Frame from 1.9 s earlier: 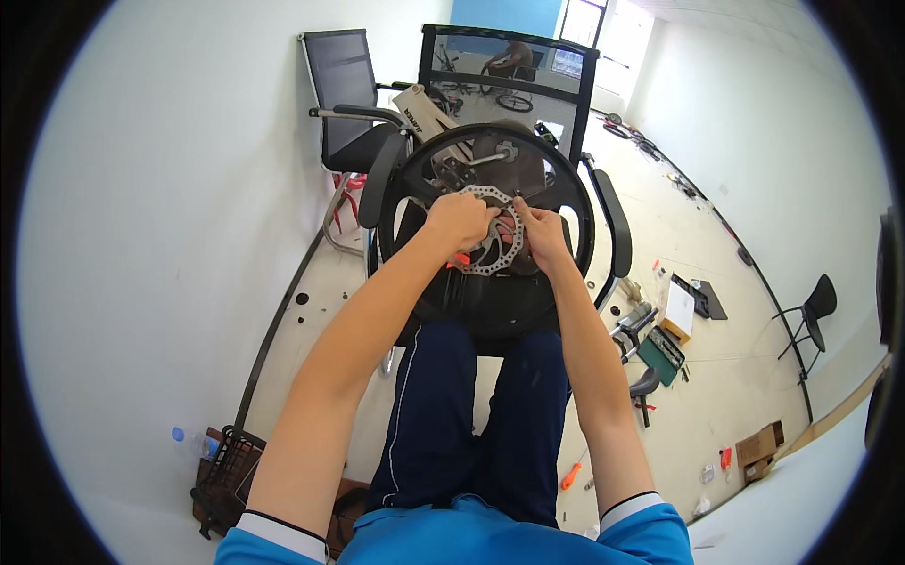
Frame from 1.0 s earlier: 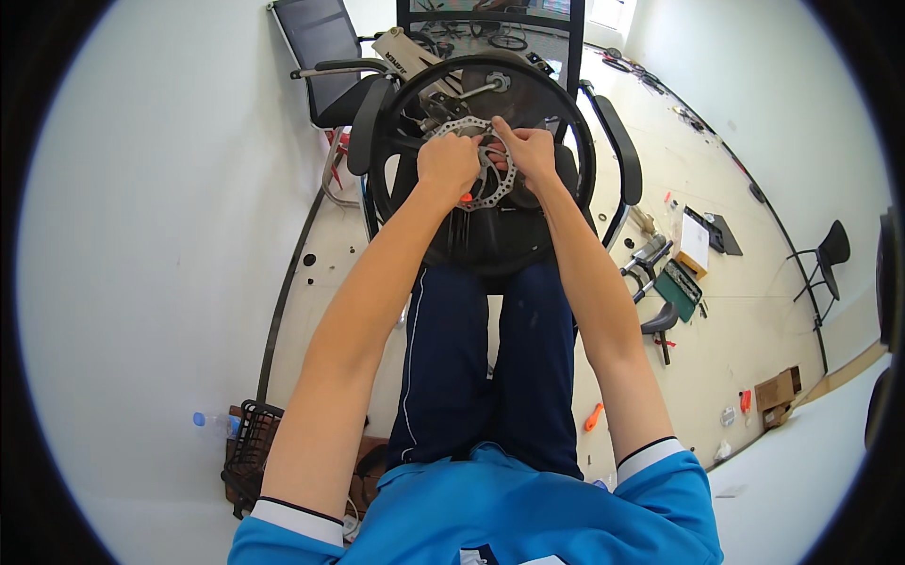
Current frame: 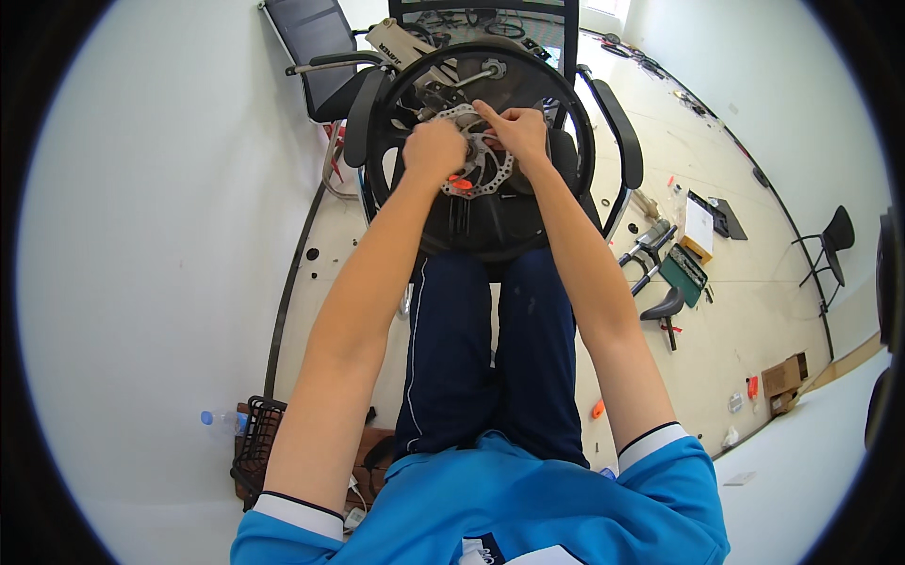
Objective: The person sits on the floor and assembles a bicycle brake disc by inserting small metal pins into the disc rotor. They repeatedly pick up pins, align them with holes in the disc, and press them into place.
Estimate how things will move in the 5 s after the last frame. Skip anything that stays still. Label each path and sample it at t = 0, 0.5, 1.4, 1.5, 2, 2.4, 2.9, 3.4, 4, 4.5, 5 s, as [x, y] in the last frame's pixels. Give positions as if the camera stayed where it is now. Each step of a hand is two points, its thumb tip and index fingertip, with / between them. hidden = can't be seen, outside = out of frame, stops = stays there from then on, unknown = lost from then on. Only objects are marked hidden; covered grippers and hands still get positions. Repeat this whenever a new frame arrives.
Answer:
black L-shaped hex key: hidden [440, 143] [469, 202] [471, 203] [481, 193] [491, 185] [491, 176] [485, 193] [497, 183] [506, 163] [508, 145]
left hand: [457, 125]/[442, 144] [454, 140]/[443, 158] [454, 184]/[461, 175] [451, 179]/[458, 170] [454, 168]/[460, 161] [461, 166]/[466, 157] [461, 169]/[465, 163] [460, 167]/[467, 163] [470, 169]/[475, 160] [477, 165]/[478, 158] [481, 162]/[478, 160]
right hand: [478, 105]/[493, 129] [489, 114]/[497, 125] [477, 228]/[480, 219] [475, 226]/[479, 217] [493, 200]/[498, 200] [503, 198]/[508, 196] [509, 189]/[515, 185] [492, 209]/[501, 212] [515, 203]/[519, 201] [533, 164]/[536, 158] [531, 140]/[533, 132]

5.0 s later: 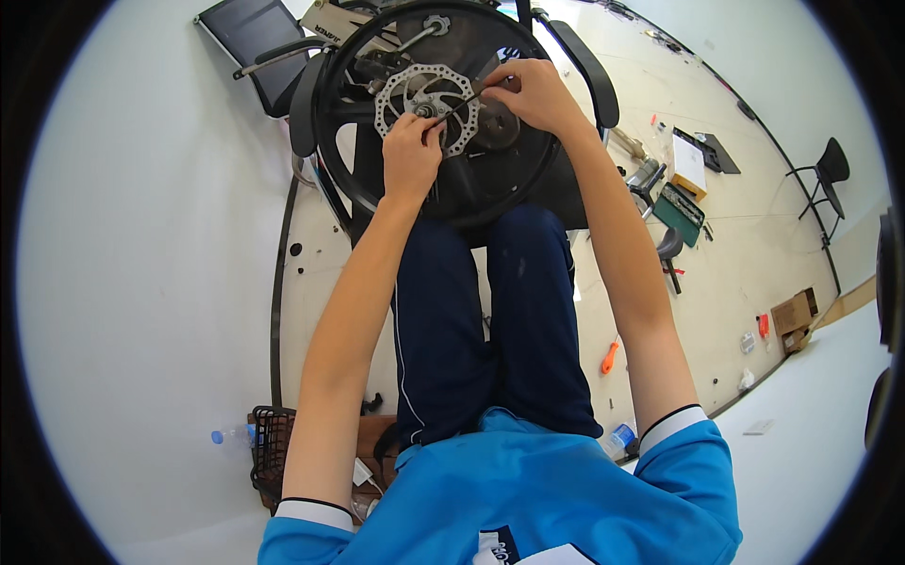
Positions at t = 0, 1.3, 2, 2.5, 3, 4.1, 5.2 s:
black L-shaped hex key: [464, 102] [472, 126] [474, 130] [474, 132] [472, 136] [484, 127] [480, 113]
left hand: [439, 124]/[435, 122] [443, 132]/[443, 128] [403, 87]/[388, 91] [406, 87]/[398, 119] [406, 86]/[398, 120] [417, 128]/[402, 113] [420, 88]/[410, 95]
right hand: [487, 91]/[489, 83] [493, 123]/[504, 123] [489, 128]/[508, 132] [484, 134]/[518, 141] [483, 140]/[515, 159] [492, 116]/[519, 137] [509, 65]/[511, 76]

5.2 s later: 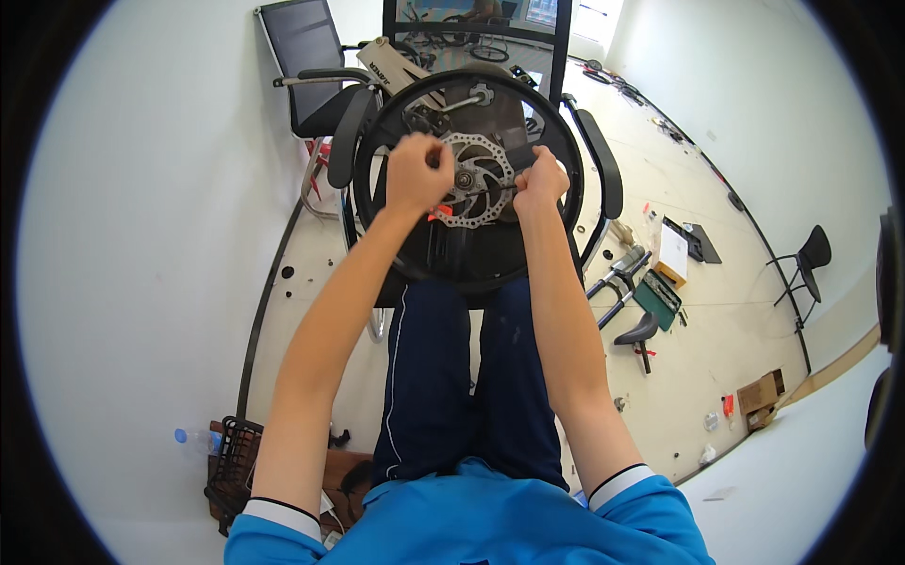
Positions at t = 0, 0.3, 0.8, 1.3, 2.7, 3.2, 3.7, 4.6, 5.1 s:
black L-shaped hex key: [501, 186] [506, 187] [509, 192] [498, 191] [495, 179] [469, 156] [512, 205] [495, 165] [504, 258]
left hand: [456, 152]/[444, 157] [501, 143]/[481, 141] [508, 198]/[491, 145] [494, 199]/[489, 148] [466, 203]/[464, 195] [464, 203]/[460, 196] [470, 198]/[472, 189] [473, 194]/[473, 188] [484, 246]/[480, 240]
right hand: [536, 147]/[535, 158] [535, 147]/[537, 160] [553, 152]/[533, 154] [533, 140]/[520, 150] [513, 156]/[509, 164] [469, 133]/[465, 134] [537, 208]/[532, 208] [515, 141]/[517, 141] [518, 273]/[518, 269]

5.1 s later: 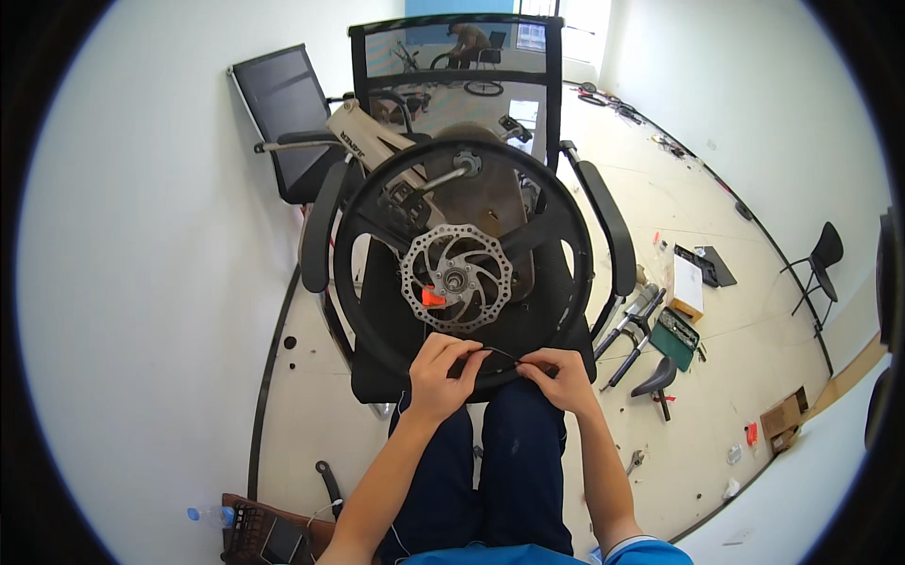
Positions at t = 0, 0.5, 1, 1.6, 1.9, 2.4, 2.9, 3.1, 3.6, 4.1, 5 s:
black L-shaped hex key: [506, 355] [489, 352] [472, 364] [464, 326] [463, 326] [454, 310] [455, 317] [446, 307] [444, 298] stops
left hand: [482, 347]/[477, 344] [476, 351]/[477, 340] [472, 362]/[471, 354] [456, 332]/[464, 323] [455, 330]/[463, 321] [455, 309]/[449, 302] [461, 314]/[460, 303] [459, 305]/[446, 297] [450, 299]/[448, 290] stops
right hand: [523, 366]/[522, 360] [485, 357]/[484, 348] [481, 349]/[482, 338] [468, 319]/[465, 302] [467, 319]/[465, 304] [458, 308]/[459, 297] [466, 305]/[463, 292] [459, 302]/[460, 290] [454, 297]/[454, 285] [456, 296]/[455, 286] [459, 290]/[461, 283]

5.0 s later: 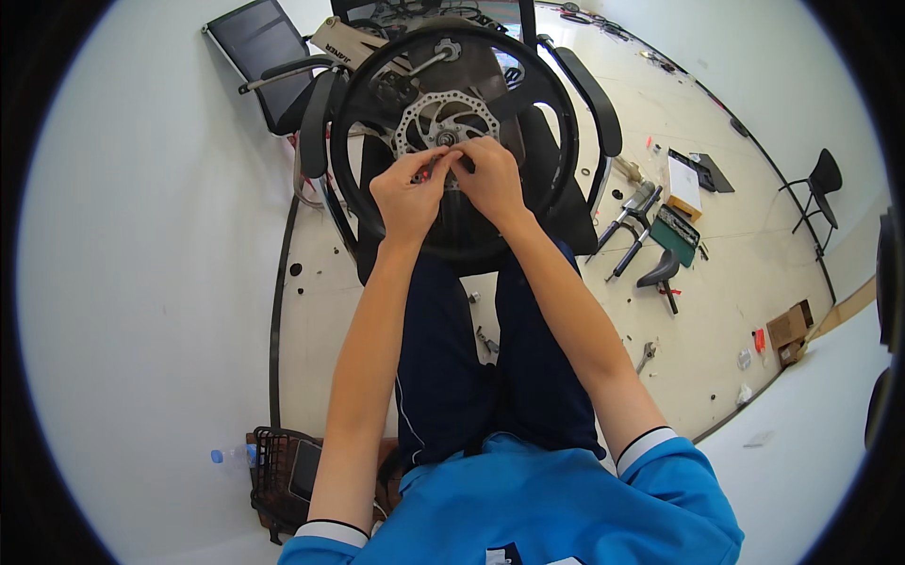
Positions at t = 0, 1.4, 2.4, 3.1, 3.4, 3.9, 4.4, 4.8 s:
black L-shaped hex key: [437, 161] [437, 156] [431, 154] [428, 168] [401, 161] [436, 143] [439, 141] [444, 140]
left hand: [450, 156]/[442, 148] [452, 158]/[450, 144] [442, 149]/[438, 146] [442, 162]/[443, 149] [421, 161]/[419, 152] [451, 145]/[449, 136] [453, 137]/[451, 131] [460, 139]/[455, 131]
right hand: [454, 158]/[455, 151] [454, 162]/[451, 154] [449, 158]/[452, 156] [452, 164]/[452, 159] [498, 165]/[497, 155] [535, 161]/[523, 164] [497, 142]/[486, 145] [462, 149]/[469, 140]

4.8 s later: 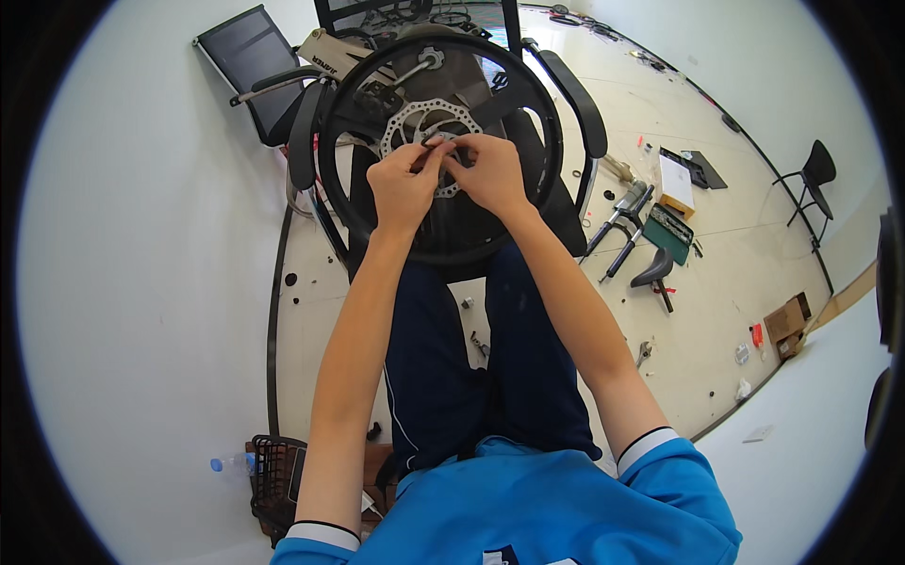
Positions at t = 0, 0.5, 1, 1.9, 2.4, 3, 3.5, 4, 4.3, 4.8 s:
black L-shaped hex key: [428, 148] [433, 157] [433, 141] [436, 148] [434, 136] [413, 135] [393, 137] [398, 129] [395, 135] [416, 120]
left hand: [444, 146]/[439, 139] [448, 155]/[446, 143] [442, 143]/[446, 127] [444, 148]/[444, 132] [449, 142]/[444, 132] [431, 143]/[427, 140] [409, 128]/[404, 130] [416, 128]/[411, 130] [414, 131]/[408, 133] [442, 122]/[428, 126]
right hand: [447, 156]/[454, 146] [445, 157]/[447, 151] [447, 152]/[447, 142] [445, 156]/[446, 149] [447, 145]/[447, 142] [447, 157]/[450, 152] [506, 160]/[511, 176] [506, 162]/[512, 180] [490, 160]/[497, 179] [436, 135]/[445, 128]

